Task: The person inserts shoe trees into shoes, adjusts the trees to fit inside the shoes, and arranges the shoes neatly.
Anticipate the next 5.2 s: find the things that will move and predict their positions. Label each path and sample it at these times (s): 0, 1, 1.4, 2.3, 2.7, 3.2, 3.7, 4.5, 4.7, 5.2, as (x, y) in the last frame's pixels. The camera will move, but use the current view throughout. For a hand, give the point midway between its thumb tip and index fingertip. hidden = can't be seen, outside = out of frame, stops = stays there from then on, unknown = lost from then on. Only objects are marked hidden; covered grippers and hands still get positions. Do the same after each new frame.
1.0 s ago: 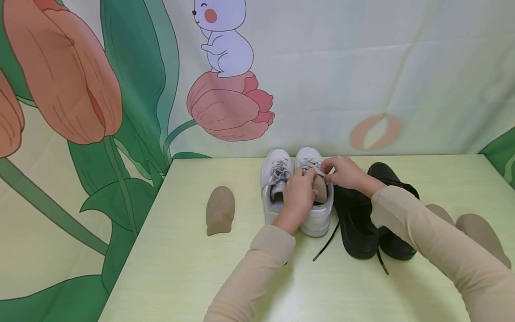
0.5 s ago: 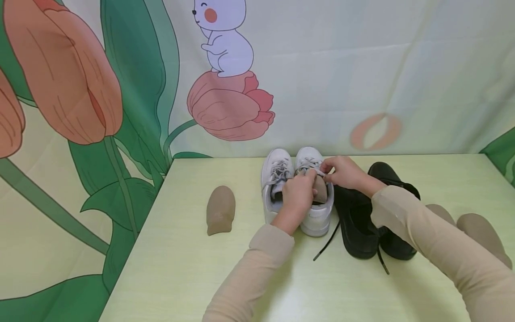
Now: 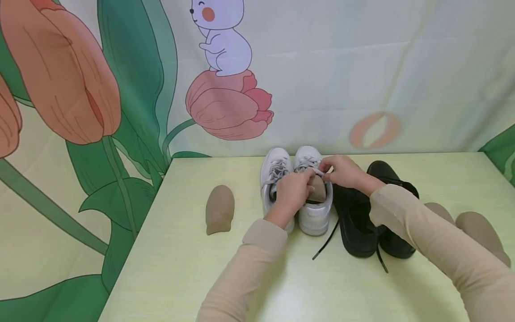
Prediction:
left hand: (301, 181) (303, 181) (302, 181) (301, 183) (299, 173) (299, 178) (295, 174) (275, 177) (268, 179) (253, 184)
right hand: (309, 174) (309, 174) (309, 174) (306, 176) (307, 177) (308, 179) (306, 179) (302, 177) (301, 176) (295, 176)

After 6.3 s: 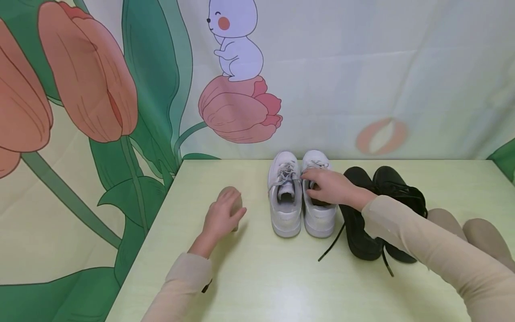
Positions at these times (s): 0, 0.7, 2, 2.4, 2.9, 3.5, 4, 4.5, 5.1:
beige shoe tree: (231, 205) (231, 206) (231, 207) (232, 205) (235, 202) (245, 200) (251, 199) stops
left hand: (239, 196) (233, 203) (231, 207) (233, 206) (236, 204) (243, 204) (247, 205) stops
right hand: (293, 182) (292, 183) (292, 184) (292, 183) (289, 182) (285, 182) (280, 183) (278, 184) (278, 187)

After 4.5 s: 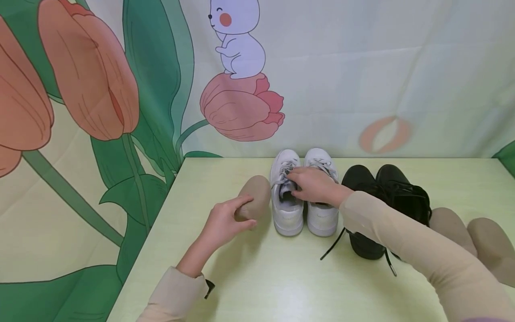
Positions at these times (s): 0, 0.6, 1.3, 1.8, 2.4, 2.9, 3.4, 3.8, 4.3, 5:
beige shoe tree: (253, 199) (256, 200) (259, 201) (264, 204) (276, 206) (286, 206) (289, 203) stops
left hand: (250, 204) (252, 206) (253, 207) (256, 204) (266, 203) (275, 200) (280, 194) (283, 193) stops

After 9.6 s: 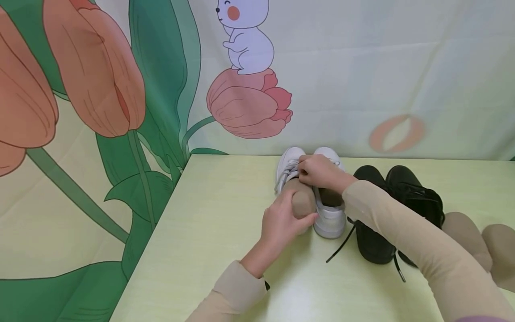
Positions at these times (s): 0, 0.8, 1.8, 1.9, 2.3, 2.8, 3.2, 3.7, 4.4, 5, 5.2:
left hand: (296, 197) (286, 198) (285, 199) (286, 197) (291, 194) (291, 197) (292, 197) (290, 190) (289, 186) stops

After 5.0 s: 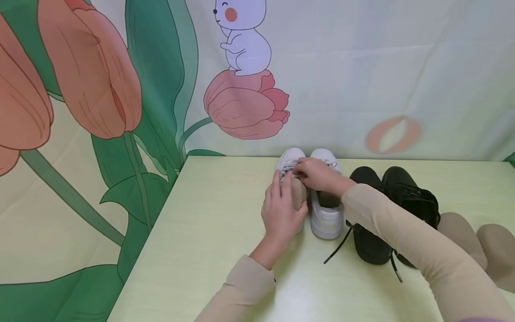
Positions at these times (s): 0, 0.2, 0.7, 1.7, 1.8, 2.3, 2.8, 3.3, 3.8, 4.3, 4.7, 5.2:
left hand: (288, 184) (287, 183) (292, 185) (288, 180) (282, 179) (275, 179) (274, 179) (288, 180) (290, 182) (288, 181) (275, 175) (275, 179)

